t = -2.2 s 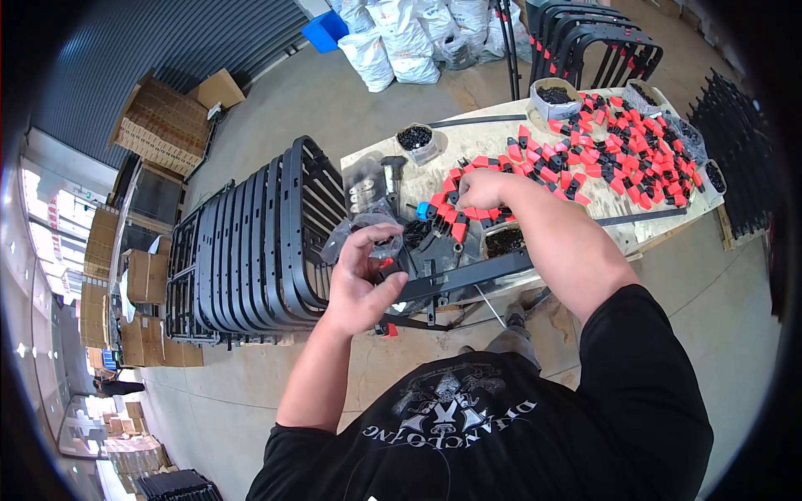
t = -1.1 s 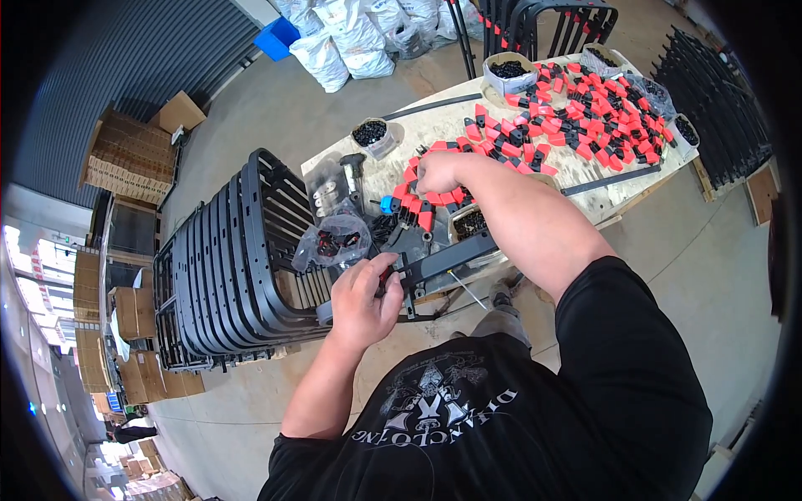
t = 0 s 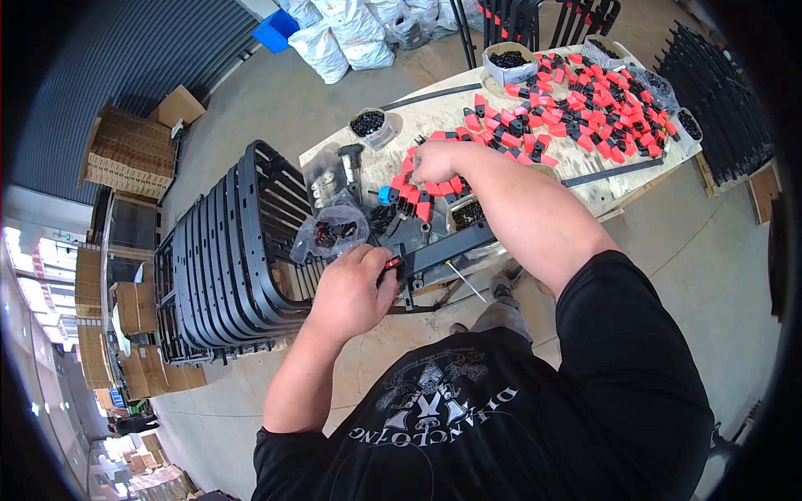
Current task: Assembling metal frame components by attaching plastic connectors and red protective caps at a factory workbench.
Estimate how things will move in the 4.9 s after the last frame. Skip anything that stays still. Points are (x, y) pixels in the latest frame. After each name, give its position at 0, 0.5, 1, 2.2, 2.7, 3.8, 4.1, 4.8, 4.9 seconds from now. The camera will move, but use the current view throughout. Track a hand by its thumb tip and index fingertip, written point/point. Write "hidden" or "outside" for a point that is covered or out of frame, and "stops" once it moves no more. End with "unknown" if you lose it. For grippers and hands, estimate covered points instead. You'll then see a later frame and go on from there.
black U-shaped metal frame: (449, 247) (449, 247) (449, 247) (449, 247) (449, 247) (449, 247) (449, 247) (450, 249) (464, 263)
left hand: (391, 276)/(388, 259) (392, 276)/(390, 257) (389, 279)/(384, 254) (404, 276)/(383, 242) (471, 275)/(440, 251) (393, 262)/(394, 261) (401, 263)/(394, 259) (391, 276)/(384, 275) (391, 288)/(384, 286)
right hand: (416, 184)/(422, 176) (418, 183)/(424, 176) (417, 184)/(425, 175) (415, 181)/(425, 176) (418, 184)/(424, 174) (417, 182)/(423, 176) (425, 179)/(432, 175) (448, 163)/(459, 149) (508, 215)/(522, 204)

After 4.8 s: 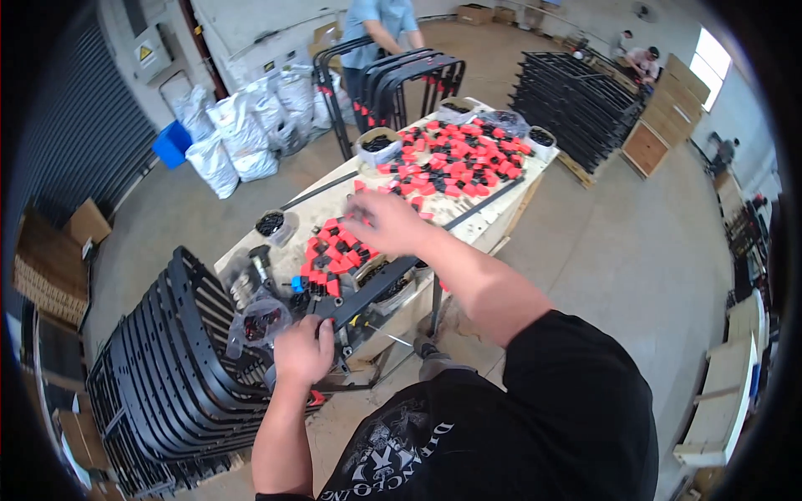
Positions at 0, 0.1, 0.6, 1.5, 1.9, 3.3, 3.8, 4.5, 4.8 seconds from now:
black U-shaped metal frame: (370, 291) (384, 297) (453, 295) (566, 156) (538, 137) hidden hidden (496, 235) (496, 235)
black U-shaped metal frame: hidden hidden hidden hidden hidden (118, 426) (116, 408) (108, 413) (126, 457)
left hand: (329, 322)/(323, 327) (333, 332)/(325, 335) (328, 341)/(328, 358) (532, 175)/(526, 190) (494, 154)/(487, 163) (161, 416)/(160, 417) (135, 420)/(132, 427) (128, 432)/(134, 441) (163, 479)/(175, 488)
right hand: (354, 224)/(360, 213) (406, 250)/(414, 241) (506, 250)/(507, 255) (612, 270)/(613, 274) (587, 387)/(587, 392) (396, 334)/(401, 331) (377, 347)/(383, 344) (438, 396)/(447, 391) (439, 389)/(447, 382)

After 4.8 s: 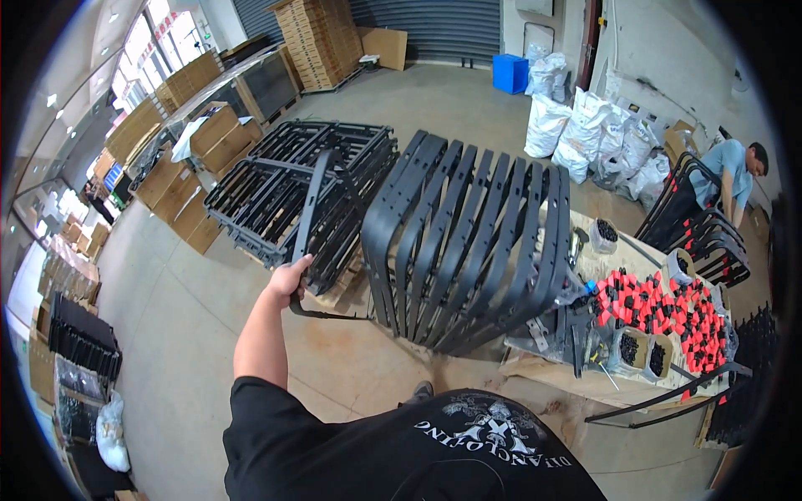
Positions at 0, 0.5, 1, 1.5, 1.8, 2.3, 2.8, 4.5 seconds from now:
black U-shaped metal frame: (311, 207) (358, 377) (441, 429) (496, 476) (543, 467) (622, 426) (648, 369) (639, 347)
left hand: (307, 259)/(304, 275) (405, 401)/(414, 413) (433, 452)/(414, 440) (413, 454)/(400, 461) (437, 436)/(430, 449) (528, 398)/(521, 410) (572, 326)/(566, 339) (512, 447)/(508, 435)
right hand: (544, 442)/(548, 443) (561, 436)/(564, 434) (519, 454)/(514, 435) (568, 458)/(581, 447) (601, 455)/(615, 441) (651, 417)/(656, 417) (674, 379)/(678, 378) (641, 369)/(642, 364)

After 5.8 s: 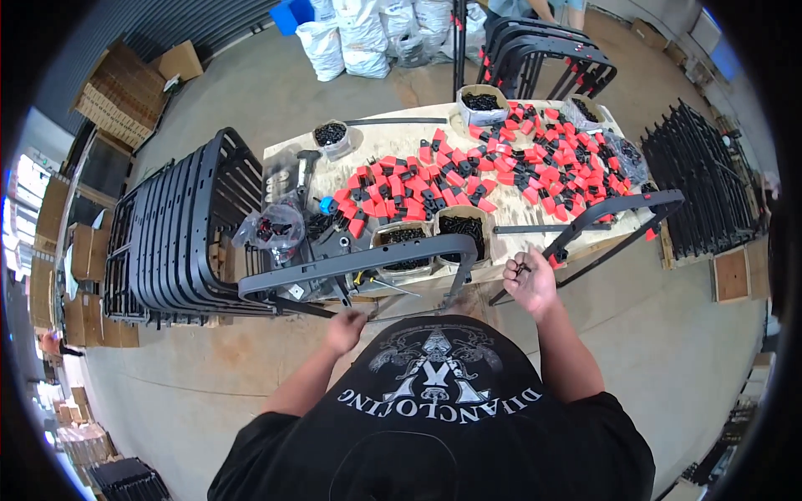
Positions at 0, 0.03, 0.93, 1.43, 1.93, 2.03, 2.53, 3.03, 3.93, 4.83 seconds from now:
handful of black bolts: (521, 267) (522, 273) (521, 372) (472, 324) (463, 308) (473, 313) (508, 339) (502, 335) (486, 341) (486, 402)
red and black plastic connector: hidden hidden hidden hidden (358, 223) (358, 223) (358, 223) (349, 228) (417, 285) (429, 387)
red and black plastic connector: hidden hidden hidden hidden hidden hidden (345, 210) (336, 229) (413, 265) (404, 254)
left hand: (363, 324)/(360, 326) (369, 311)/(365, 312) (418, 246)/(414, 242) (404, 244)/(401, 240) (385, 249)/(382, 247) (359, 237)/(353, 234) (361, 230)/(344, 221) (354, 231)/(342, 229) (419, 273)/(415, 258) (368, 302)/(364, 289)
right hand: (534, 245)/(527, 262) (532, 251)/(525, 266) (526, 358)/(522, 363) (470, 305)/(466, 310) (459, 291)/(455, 302) (470, 295)/(466, 306) (508, 326)/(507, 334) (501, 317)/(501, 325) (485, 325)/(486, 333) (489, 388)/(487, 394)

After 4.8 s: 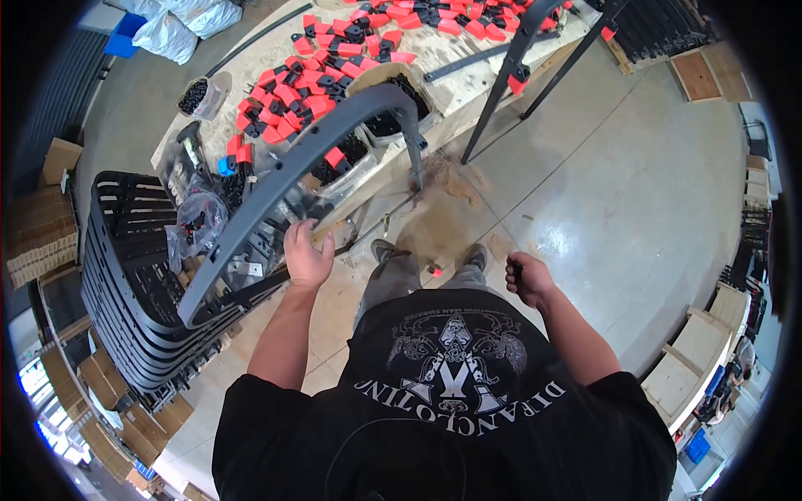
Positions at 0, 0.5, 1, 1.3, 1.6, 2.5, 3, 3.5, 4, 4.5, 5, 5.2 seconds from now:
handful of black bolts: (516, 273) (543, 301) hidden hidden hidden hidden hidden hidden (438, 202) (456, 186) (470, 162) (467, 160)
red and black plastic connector: (435, 269) (435, 269) (435, 269) (435, 269) (435, 269) (507, 301) (559, 268) (513, 249) (354, 236) (420, 192) (422, 178) (412, 183)
yellow and black T-handle hex key: (386, 222) (386, 222) (386, 222) (412, 241) (418, 250) (384, 287) (317, 226) hidden hidden hidden hidden hidden
left hand: (327, 234)/(315, 223) (399, 284)/(394, 282) (411, 239)/(406, 237) (415, 238)/(415, 233) (423, 254)/(421, 250) (405, 286)/(403, 284) (298, 218)/(296, 221) (301, 192)/(295, 190) (370, 229)/(368, 229) (445, 190)/(432, 167) (459, 175)/(447, 159) (444, 170)/(432, 162)
right hand: (511, 256)/(512, 264) (542, 283)/(544, 294) (468, 283)/(465, 299) (461, 287)/(462, 300) (456, 280)/(460, 290) (510, 297)/(512, 305) (559, 269)/(561, 276) (511, 246)/(515, 257) (421, 188)/(411, 200) (457, 131)/(420, 179) (448, 135)/(442, 160) (442, 143)/(445, 158)

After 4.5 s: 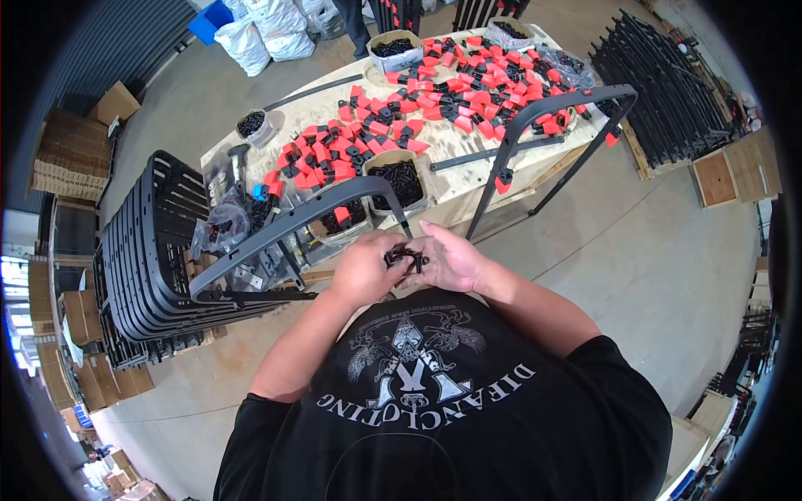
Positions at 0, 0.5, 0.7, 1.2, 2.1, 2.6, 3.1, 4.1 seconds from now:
handful of black bolts: (415, 261) (436, 245) (433, 243) (429, 258) (446, 247) (453, 241) (448, 235) (434, 228)
red and black plastic connector: (393, 259) (405, 244) (396, 246) (392, 256) (411, 251) (410, 251) (417, 250) (412, 242)
left hand: (406, 261)/(401, 243) (420, 253)/(415, 239) (411, 247)/(404, 239) (408, 254)/(405, 247) (413, 251)/(416, 243) (417, 252)/(403, 236) (422, 244)/(422, 247) (415, 238)/(417, 234)
right hand: (424, 219)/(391, 249) (423, 221)/(415, 239) (416, 227)/(416, 238) (406, 244)/(411, 257) (420, 219)/(428, 227) (434, 227)/(442, 234) (427, 220)/(435, 228) (414, 213)/(420, 221)

